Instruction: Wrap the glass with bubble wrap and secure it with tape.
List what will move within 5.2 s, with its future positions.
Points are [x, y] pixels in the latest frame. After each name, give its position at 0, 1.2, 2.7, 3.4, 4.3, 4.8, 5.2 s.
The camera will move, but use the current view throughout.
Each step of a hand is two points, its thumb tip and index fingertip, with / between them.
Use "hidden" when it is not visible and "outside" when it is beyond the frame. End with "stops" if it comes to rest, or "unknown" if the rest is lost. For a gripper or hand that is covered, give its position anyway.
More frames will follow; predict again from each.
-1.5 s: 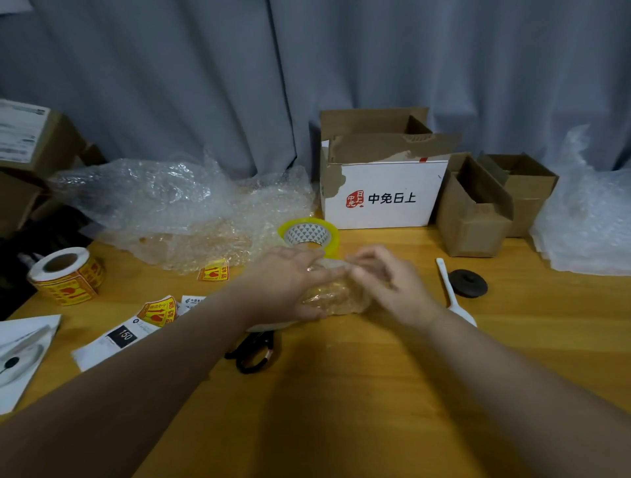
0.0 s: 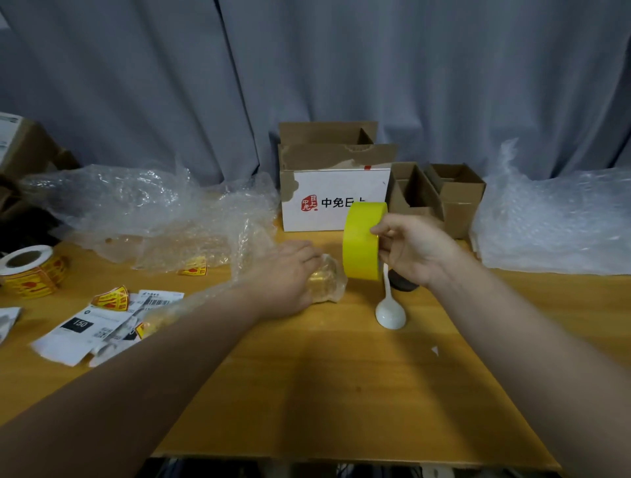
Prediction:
bubble-wrapped glass: [315, 280] [281, 288] [281, 288] [275, 293] [275, 293] [275, 293] [287, 287]
yellow packing tape roll: [364, 240] [338, 297] [328, 340] [327, 328] [325, 349] [321, 339] [317, 339]
left hand: [316, 288]/[330, 248] [313, 254]/[328, 260] [310, 276]/[326, 269] [323, 270]/[314, 279] [315, 255]/[305, 262] [312, 259]/[312, 238] [300, 246]/[311, 245]
right hand: [368, 233]/[359, 220] [340, 252]/[340, 254] [326, 283]/[326, 283] [317, 267]/[325, 257] [316, 289]/[322, 302] [319, 280]/[312, 264] [313, 284]/[312, 260]

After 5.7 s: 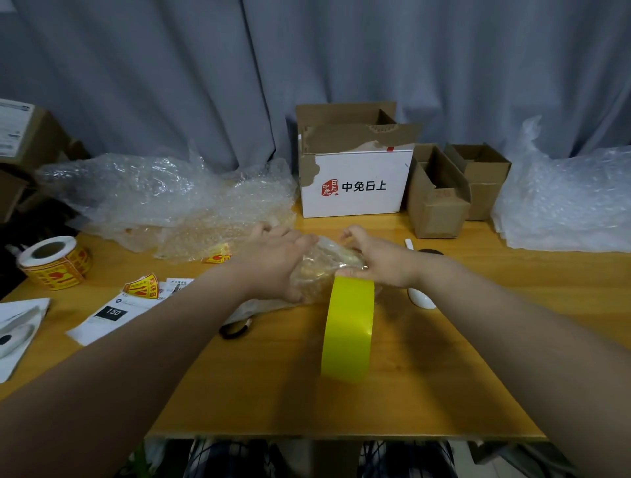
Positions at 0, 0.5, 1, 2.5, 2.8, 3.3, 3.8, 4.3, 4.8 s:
bubble-wrapped glass: [317, 266] [348, 234] [366, 247] [331, 232] [344, 247] stops
yellow packing tape roll: [348, 327] [327, 306] [293, 285] [273, 253] [277, 248] [278, 262] [273, 273] [275, 276] [253, 281]
black-handled scissors: [237, 327] [237, 327] [237, 327] [237, 327] [232, 308] [325, 309] [405, 249] [341, 230] [368, 226]
left hand: [310, 294]/[321, 230] [346, 226]/[321, 237] [338, 245]/[319, 238] [304, 219]/[292, 228] [309, 215]/[295, 224] [306, 217]/[293, 228] [298, 226]/[286, 241] [315, 233]/[295, 235] [300, 253]/[296, 254]
right hand: [333, 275]/[335, 240] [328, 244]/[343, 245] [350, 219]/[368, 239] [316, 242]/[319, 244] [237, 331]/[224, 316] [331, 315]/[336, 295] [398, 262]/[386, 233] [329, 252]/[353, 230] [345, 238]/[368, 227]

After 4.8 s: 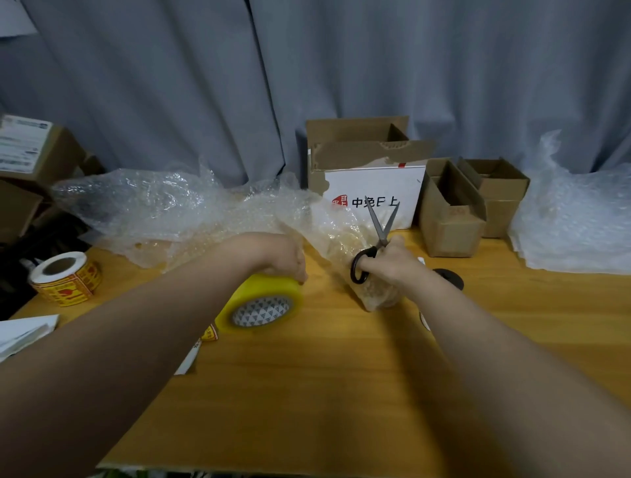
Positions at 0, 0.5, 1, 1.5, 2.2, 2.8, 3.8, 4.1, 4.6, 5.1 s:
bubble-wrapped glass: [357, 261] [357, 261] [357, 261] [357, 261] [328, 278] [328, 276] [329, 263] [343, 262] [358, 214] [334, 214]
yellow packing tape roll: [259, 303] [255, 320] [260, 329] [249, 322] [245, 350] [242, 363] [245, 360] [250, 345] stops
black-handled scissors: [379, 248] [383, 340] [342, 327] [349, 326] [358, 331] [358, 331] [358, 331] [382, 322] [376, 341] [366, 342]
left hand: [308, 275]/[304, 274] [311, 270]/[292, 277] [311, 266]/[293, 274] [300, 255]/[283, 266] [313, 282]/[305, 277] [314, 303]/[320, 237] [316, 340]/[327, 318] [381, 335]/[380, 310] [389, 357]/[392, 326] [328, 193]/[315, 208]
right hand: [355, 258]/[378, 246] [372, 307]/[350, 349] [333, 290]/[317, 337] [339, 339]/[341, 324] [326, 255]/[327, 261] [330, 270]/[343, 247] [314, 287]/[337, 254] [335, 265]/[345, 256] [352, 232]/[374, 209] [333, 214]/[326, 224]

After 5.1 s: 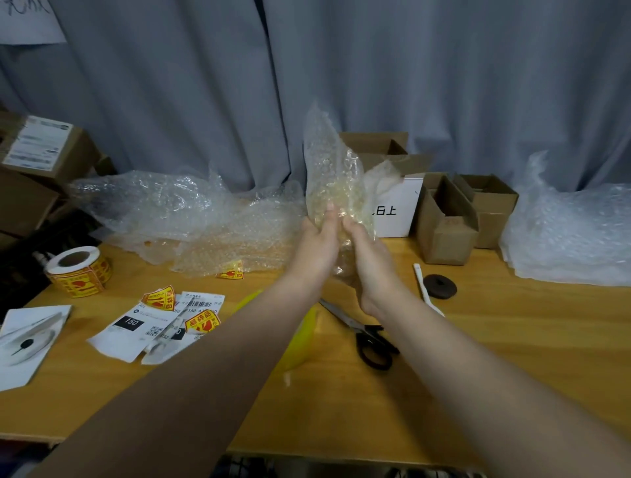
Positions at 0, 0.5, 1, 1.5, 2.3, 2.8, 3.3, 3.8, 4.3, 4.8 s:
bubble-wrapped glass: [340, 217] [338, 238] [336, 241] [333, 256] [338, 248] [348, 242] [351, 230] [343, 233] [353, 230] [347, 225]
left hand: [335, 197]/[321, 211] [317, 217]/[309, 208] [337, 231]/[335, 233] [340, 258]/[345, 207] [339, 237]/[322, 234] [335, 227]/[337, 227] [314, 180]/[287, 156] [380, 256]/[362, 227] [336, 234]/[340, 228] [385, 257]/[369, 219]
right hand: [339, 216]/[331, 227] [321, 242]/[331, 227] [308, 270]/[346, 204] [334, 290]/[334, 217] [328, 275]/[327, 206] [331, 263]/[337, 206] [353, 274]/[365, 227] [339, 273]/[348, 221] [344, 271]/[358, 216] [335, 268]/[357, 191]

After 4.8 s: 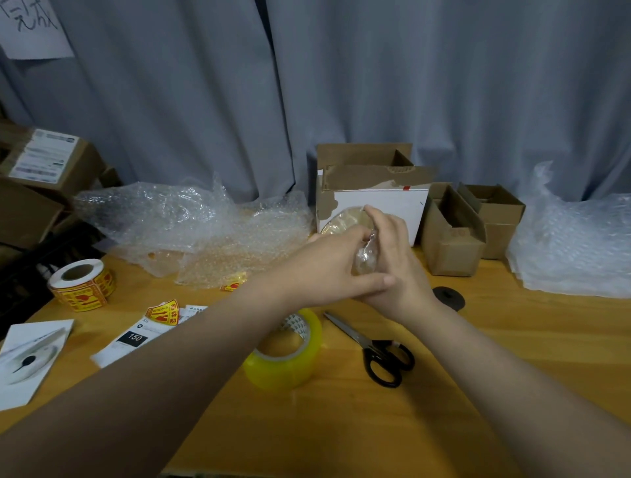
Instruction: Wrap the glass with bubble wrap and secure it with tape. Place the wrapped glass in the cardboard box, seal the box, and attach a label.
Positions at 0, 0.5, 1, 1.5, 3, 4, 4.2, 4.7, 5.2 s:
bubble-wrapped glass: [355, 239] [378, 196] [405, 111] [408, 165] hidden hidden hidden hidden hidden
loose clear bubble wrap sheet: [160, 217] [160, 217] [160, 217] [160, 217] [168, 215] [343, 164] [332, 169] [358, 147] [378, 163]
white printed cardboard box: [372, 195] [372, 195] [374, 197] [373, 207] [392, 219] stops
left hand: [394, 273]/[377, 233] [350, 145]/[347, 165] [366, 199]/[357, 201] [339, 241]/[340, 236] [183, 243]/[185, 235] [281, 138]/[270, 124] [275, 114]/[260, 132] [314, 100]/[331, 106] [337, 100]/[315, 107]
right hand: [343, 282]/[365, 205] [367, 225]/[404, 145] [385, 124]/[429, 73] [406, 204]/[415, 132] [263, 232]/[256, 225] [351, 106]/[347, 105] [389, 120]/[396, 111] [359, 143]/[368, 104] [382, 158]/[377, 154]

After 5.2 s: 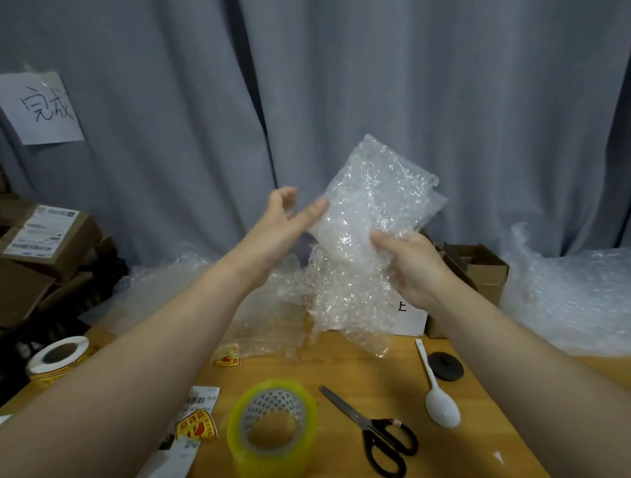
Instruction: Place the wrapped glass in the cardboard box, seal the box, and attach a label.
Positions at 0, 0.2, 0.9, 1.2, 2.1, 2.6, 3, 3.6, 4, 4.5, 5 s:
loose clear bubble wrap sheet: [365, 237] [354, 245] [336, 273] [363, 237] [380, 234] [336, 250] [345, 271] [336, 270] [326, 270] [332, 268] [332, 268]
white printed cardboard box: [389, 296] [389, 296] [389, 296] [389, 296] [371, 276] [367, 277] [364, 279] [362, 272] [344, 282] [350, 281] [350, 281]
left hand: [324, 193]/[304, 193] [346, 251]/[340, 243] [349, 258]/[351, 223] [340, 196]/[333, 191] [351, 281]/[337, 254] [341, 310]/[318, 298] [340, 313]/[316, 299] [336, 302]/[322, 273] [313, 292]/[296, 277] [426, 283]/[417, 273] [490, 293]/[482, 287]
right hand: [368, 236]/[363, 231] [357, 225]/[353, 225] [324, 286]/[336, 212] [362, 227]/[376, 199] [382, 248]/[390, 214] [330, 262]/[335, 246] [331, 280]/[332, 280] [317, 270]/[323, 278] [319, 271]/[326, 279] [461, 274]/[449, 263] [508, 290]/[538, 294]

